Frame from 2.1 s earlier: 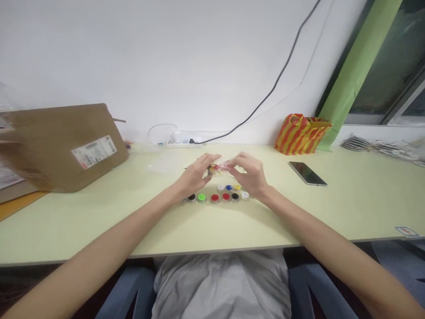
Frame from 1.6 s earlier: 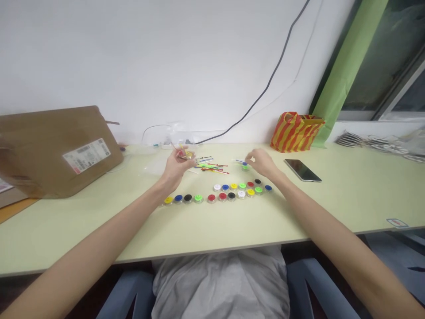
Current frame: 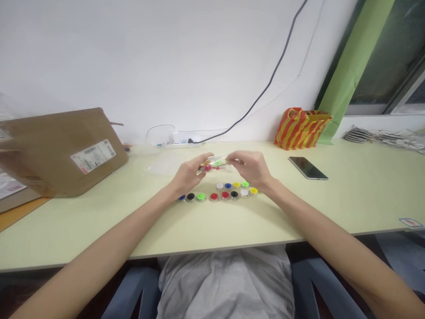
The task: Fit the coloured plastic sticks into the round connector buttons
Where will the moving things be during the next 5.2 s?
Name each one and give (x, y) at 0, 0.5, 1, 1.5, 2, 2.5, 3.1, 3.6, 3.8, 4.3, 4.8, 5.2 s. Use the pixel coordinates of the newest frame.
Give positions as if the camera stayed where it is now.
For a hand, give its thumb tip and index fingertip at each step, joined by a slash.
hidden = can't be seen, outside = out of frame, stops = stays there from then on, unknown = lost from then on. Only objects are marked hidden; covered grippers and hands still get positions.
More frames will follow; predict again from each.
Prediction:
clear plastic bag of assembled stick-and-button pieces: (212, 164) (212, 163) (190, 148) (204, 165) (209, 164) (210, 165) (194, 155) (202, 163) (207, 170) (210, 185) stops
blue button on a stick: (247, 161) (247, 161) (246, 162) (234, 145) (226, 158) (206, 165) (187, 161) (196, 161) (199, 162) (209, 172) hidden hidden
white button on a stick: hidden hidden hidden (244, 160) hidden hidden (244, 159) (238, 152) (242, 151) (233, 159) (227, 161) hidden
left hand: (204, 172)/(214, 156) (213, 169)/(216, 156) (202, 155)/(194, 144) (205, 167)/(207, 158) (209, 170)/(211, 160) (216, 169)/(217, 163) (206, 164)/(201, 153) (210, 164)/(207, 157) (211, 168)/(212, 160) (216, 179)/(223, 172) (215, 175)/(223, 175) (216, 175)/(223, 174)
right hand: (231, 159)/(228, 164) (235, 153)/(227, 156) (253, 163)/(253, 165) (249, 145)/(243, 144) (235, 152)/(233, 156) (227, 156)/(221, 159) (254, 164)/(251, 164) (244, 147)/(243, 151) (248, 143)/(247, 146) (236, 150)/(233, 154) (226, 164)/(225, 168) (225, 165)/(218, 168)

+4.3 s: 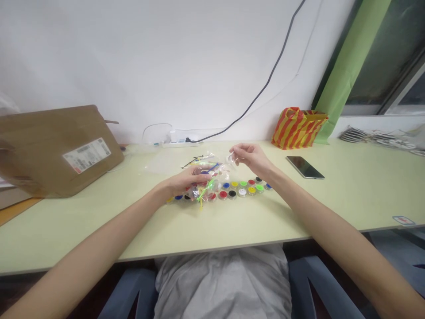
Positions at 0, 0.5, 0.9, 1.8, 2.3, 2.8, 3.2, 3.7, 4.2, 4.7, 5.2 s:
clear plastic bag of assembled stick-and-button pieces: (207, 184) (205, 185) (207, 188) (223, 178) (226, 167) (223, 160) (214, 163) (217, 164) (217, 165) stops
blue button on a stick: (207, 171) hidden hidden (225, 170) (225, 162) (222, 161) (211, 161) hidden hidden hidden hidden
left hand: (214, 178)/(220, 171) (213, 175)/(221, 174) (214, 174)/(220, 173) (219, 192)/(226, 165) (217, 183)/(222, 170) (218, 177)/(222, 161) (211, 164)/(212, 157) (207, 157)/(210, 164) (206, 155)/(210, 161) (203, 152)/(208, 156) (209, 157)/(213, 156)
right hand: (234, 149)/(231, 153) (224, 163)/(223, 167) (222, 164)/(215, 167) (228, 154)/(232, 154) (241, 139)/(240, 147) (234, 143)/(232, 150) (226, 152)/(224, 150) (226, 150)/(226, 161) (232, 148)/(229, 142) (219, 167)/(219, 165) (224, 159)/(220, 153)

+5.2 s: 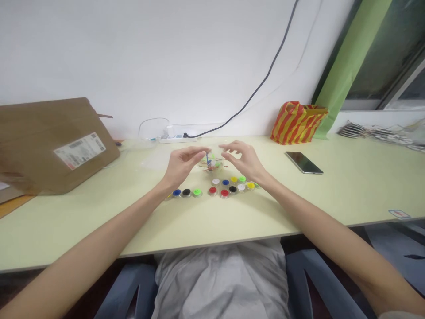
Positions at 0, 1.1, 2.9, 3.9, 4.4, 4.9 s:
clear plastic bag of assembled stick-and-button pieces: (213, 162) (211, 165) (260, 155) stops
white plastic stick: hidden hidden (189, 166) hidden hidden (206, 169)
left hand: (207, 152)/(211, 151) (208, 164)/(201, 172) (172, 160)/(171, 154) (182, 165)/(187, 171) (181, 163)/(188, 165) (205, 170)/(204, 174)
right hand: (222, 155)/(218, 148) (218, 164)/(216, 162) (254, 137)/(254, 135) (203, 158)/(201, 160) (189, 160)/(190, 161) (212, 169)/(206, 171)

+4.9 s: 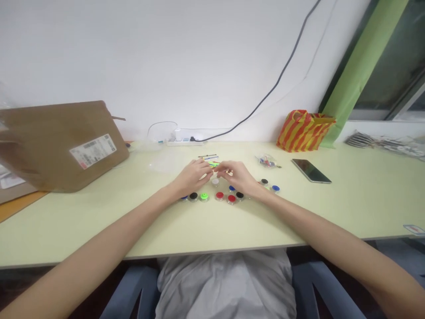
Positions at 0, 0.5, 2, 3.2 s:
right hand: (220, 174)/(214, 175) (218, 173)/(216, 177) (220, 178)/(221, 184) (224, 177)/(227, 184)

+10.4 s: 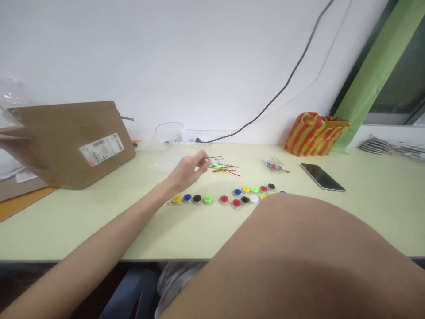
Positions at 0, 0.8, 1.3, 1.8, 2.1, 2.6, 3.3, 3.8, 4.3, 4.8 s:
white round connector button: hidden hidden (227, 174) (232, 172) (231, 172) (257, 167) (257, 169) (256, 172) (255, 175) hidden
white plastic stick: (210, 159) (212, 165) (224, 172) (223, 171) (224, 172) (253, 165) (254, 167) hidden hidden hidden
left hand: (210, 164)/(209, 164) (213, 170)/(213, 171) (219, 177)/(222, 178) (221, 175)/(224, 175) (222, 177)/(224, 177) (227, 187)/(236, 185) (230, 194)/(240, 191) (228, 189)/(232, 191) (232, 192)/(225, 199) (232, 189)/(229, 196)

